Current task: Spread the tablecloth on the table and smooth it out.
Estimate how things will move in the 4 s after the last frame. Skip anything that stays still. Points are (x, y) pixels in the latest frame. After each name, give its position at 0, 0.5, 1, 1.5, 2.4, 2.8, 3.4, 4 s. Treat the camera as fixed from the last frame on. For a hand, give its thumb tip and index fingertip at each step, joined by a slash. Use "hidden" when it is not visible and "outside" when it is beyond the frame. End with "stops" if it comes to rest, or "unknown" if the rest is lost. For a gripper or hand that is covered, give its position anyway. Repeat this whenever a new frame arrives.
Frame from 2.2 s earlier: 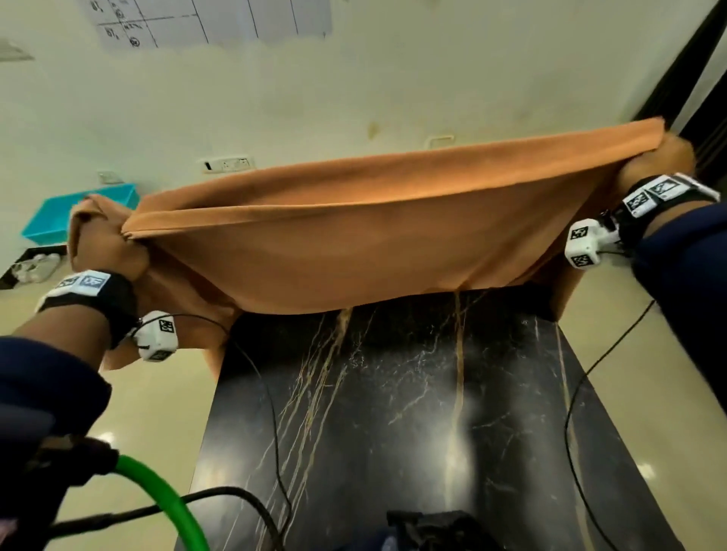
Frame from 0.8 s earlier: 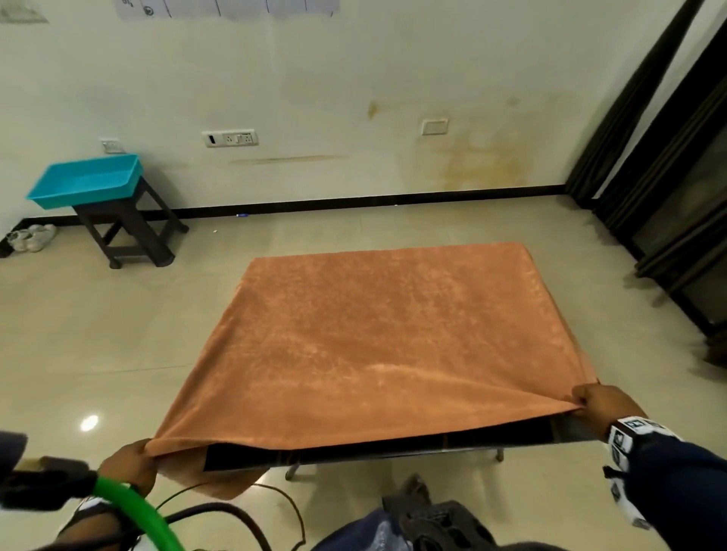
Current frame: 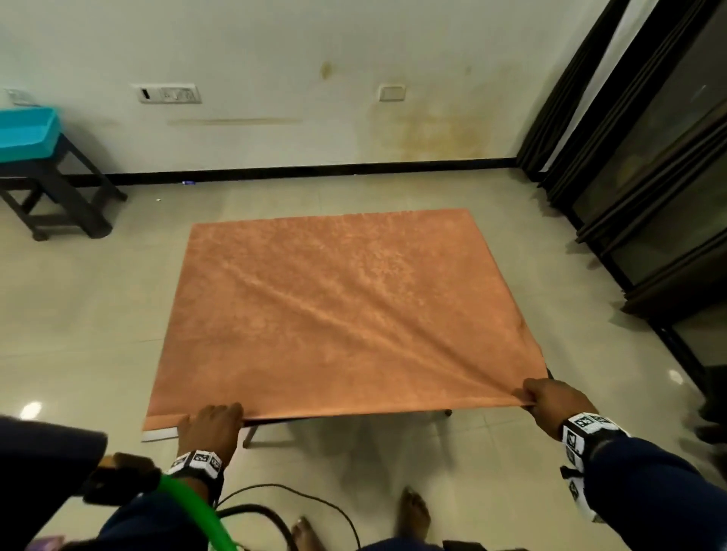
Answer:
orange tablecloth: (338, 309) (364, 327) (362, 323) (346, 315) (434, 279) (427, 277) (385, 294) (364, 303)
left hand: (236, 421)/(236, 420) (269, 509)/(252, 499) (252, 526)/(245, 518) (300, 461)/(288, 461) (478, 365)/(463, 361) (458, 378)/(449, 381) (425, 386)/(418, 386) (321, 452)/(307, 463)
right hand: (524, 403)/(533, 402) (555, 446)/(560, 450) (533, 467)/(537, 461) (504, 425)/(512, 422) (586, 368)/(612, 368) (575, 406)/(578, 407) (545, 376)/(555, 384) (535, 395)/(537, 386)

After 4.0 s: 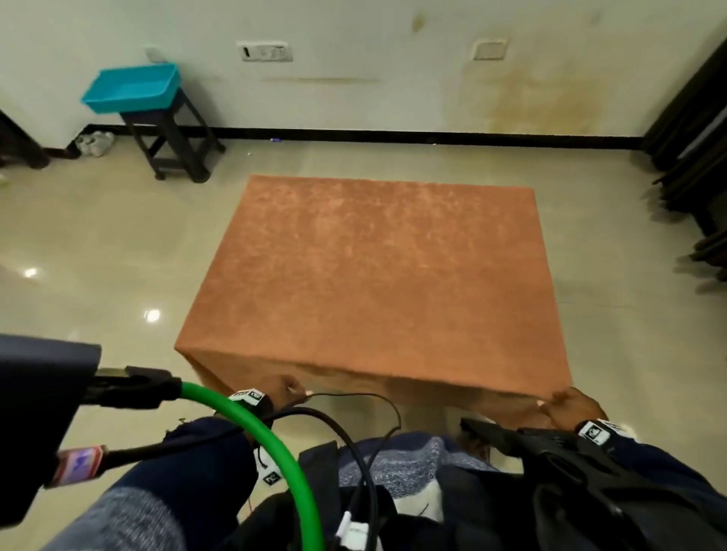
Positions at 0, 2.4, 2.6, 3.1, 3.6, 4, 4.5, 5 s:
orange tablecloth: (384, 273) (391, 276) (391, 277) (379, 278) (376, 281) (377, 283) (368, 282) (357, 284)
left hand: (308, 397)/(294, 403) (196, 362)/(197, 366) (225, 360)/(214, 371) (268, 344)/(251, 353) (325, 356)/(328, 350) (325, 358)/(327, 350) (329, 364)/(328, 346) (328, 368)/(325, 365)
right hand: (544, 407)/(551, 399) (403, 397)/(403, 406) unknown

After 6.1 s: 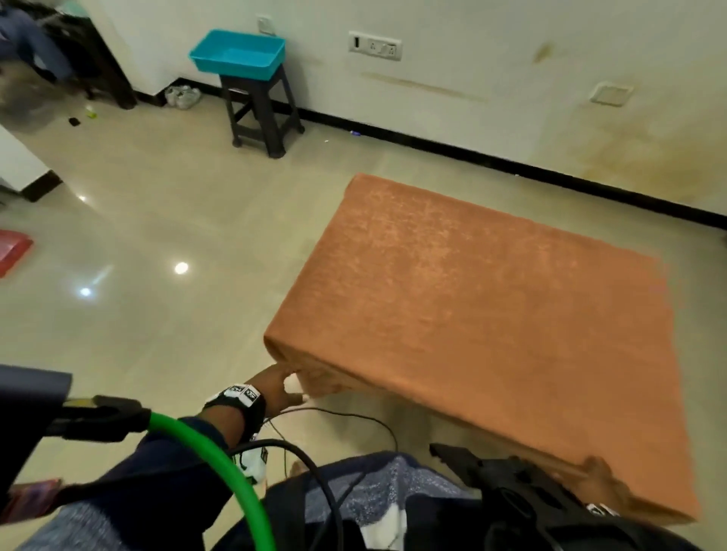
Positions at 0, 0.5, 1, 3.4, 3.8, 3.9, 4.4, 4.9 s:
orange tablecloth: (494, 324) (494, 324) (494, 324) (494, 324) (494, 324) (488, 313) (457, 256) (448, 255)
left hand: (307, 397)/(303, 363) (252, 330)/(249, 316) (234, 257)/(233, 255) unknown
right hand: (556, 483)/(582, 476) (431, 390)/(452, 395) unknown

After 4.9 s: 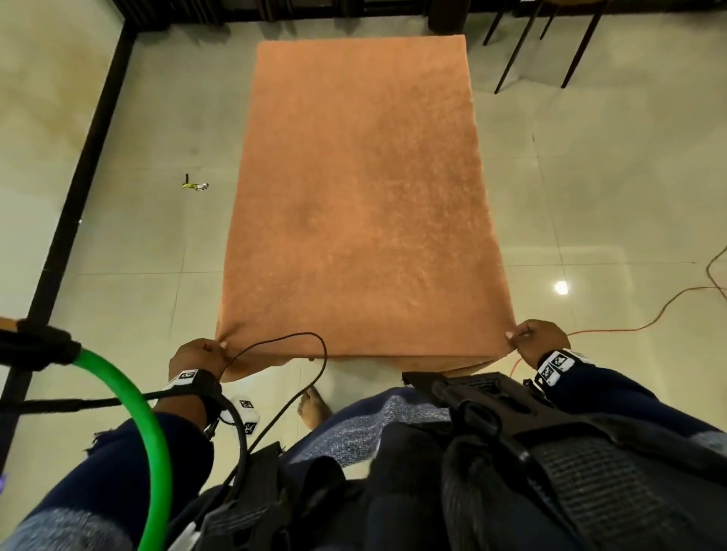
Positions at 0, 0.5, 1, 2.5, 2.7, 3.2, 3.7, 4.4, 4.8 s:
orange tablecloth: (363, 182) (353, 179) (352, 182) (362, 178) (364, 188) (365, 191) (367, 197) (360, 189) (366, 196)
left hand: (221, 346)/(219, 353) (301, 355)/(300, 342) (283, 351)/(288, 347) (340, 316)/(314, 266) (330, 338)/(305, 286) (283, 341)/(245, 301) (285, 344)/(261, 299) (308, 355)/(287, 303) (305, 349)/(284, 300)
right hand: (510, 335)/(514, 341) (430, 360)/(435, 343) (429, 357)/(424, 355) (390, 316)/(406, 263) (399, 335)/(413, 277) (411, 341)/(435, 283) (416, 337)/(441, 279) (430, 343)/(459, 284) (442, 352)/(459, 284)

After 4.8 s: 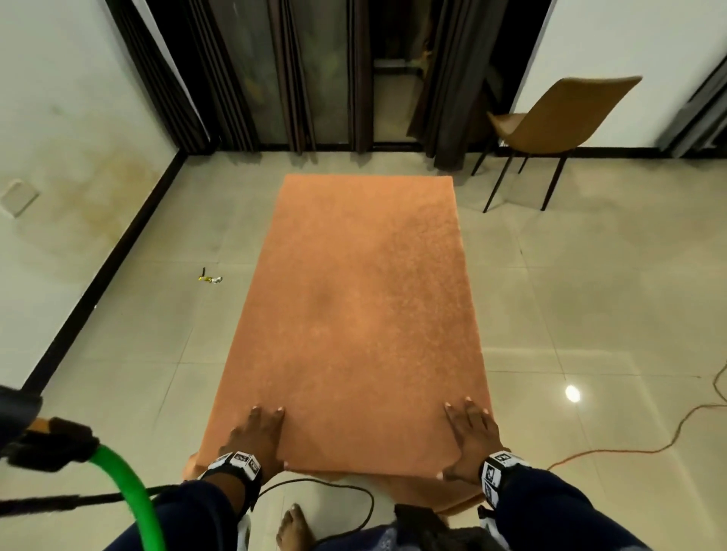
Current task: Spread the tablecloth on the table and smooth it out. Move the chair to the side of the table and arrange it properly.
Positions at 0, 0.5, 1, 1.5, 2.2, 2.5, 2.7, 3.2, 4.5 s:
orange tablecloth: (361, 307) (363, 271) stops
left hand: (291, 463)/(275, 405) (386, 443)/(363, 429) (502, 428)/(480, 406) (620, 360)/(598, 352) (614, 271)/(594, 276) (620, 200)/(604, 206) (642, 150)/(629, 160) (630, 90)/(624, 98) (560, 87)/(552, 99)
right hand: (434, 474)/(449, 397) (506, 455)/(508, 431) (554, 455)/(558, 439) (670, 393)/(667, 388) (696, 289)/(691, 288) (683, 255)/(683, 259) (673, 219)/(675, 220) (675, 150)/(677, 152) (643, 120)/(643, 134)

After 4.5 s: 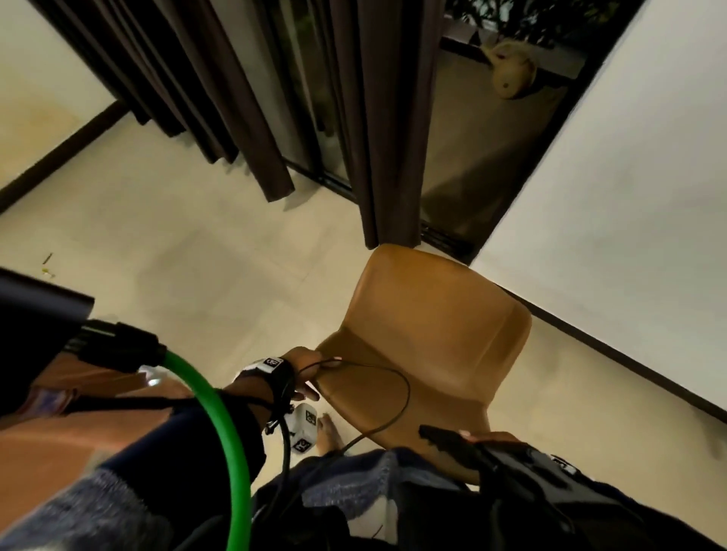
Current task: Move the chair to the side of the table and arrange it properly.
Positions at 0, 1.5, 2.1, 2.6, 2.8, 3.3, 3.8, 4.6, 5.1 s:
brown chair with black legs: (420, 358) (126, 301) (104, 304) (93, 306) (92, 307) (77, 325) (77, 325) hidden hidden
left hand: (340, 366)/(324, 370) (52, 335)/(89, 358) (62, 278)/(73, 279) (51, 247)/(83, 256) (42, 242)/(76, 251) (7, 342)/(43, 359) outside outside outside
right hand: outside (117, 216)/(113, 219) (59, 206)/(47, 205) (29, 200)/(13, 204) (19, 201)/(9, 206) outside outside outside outside

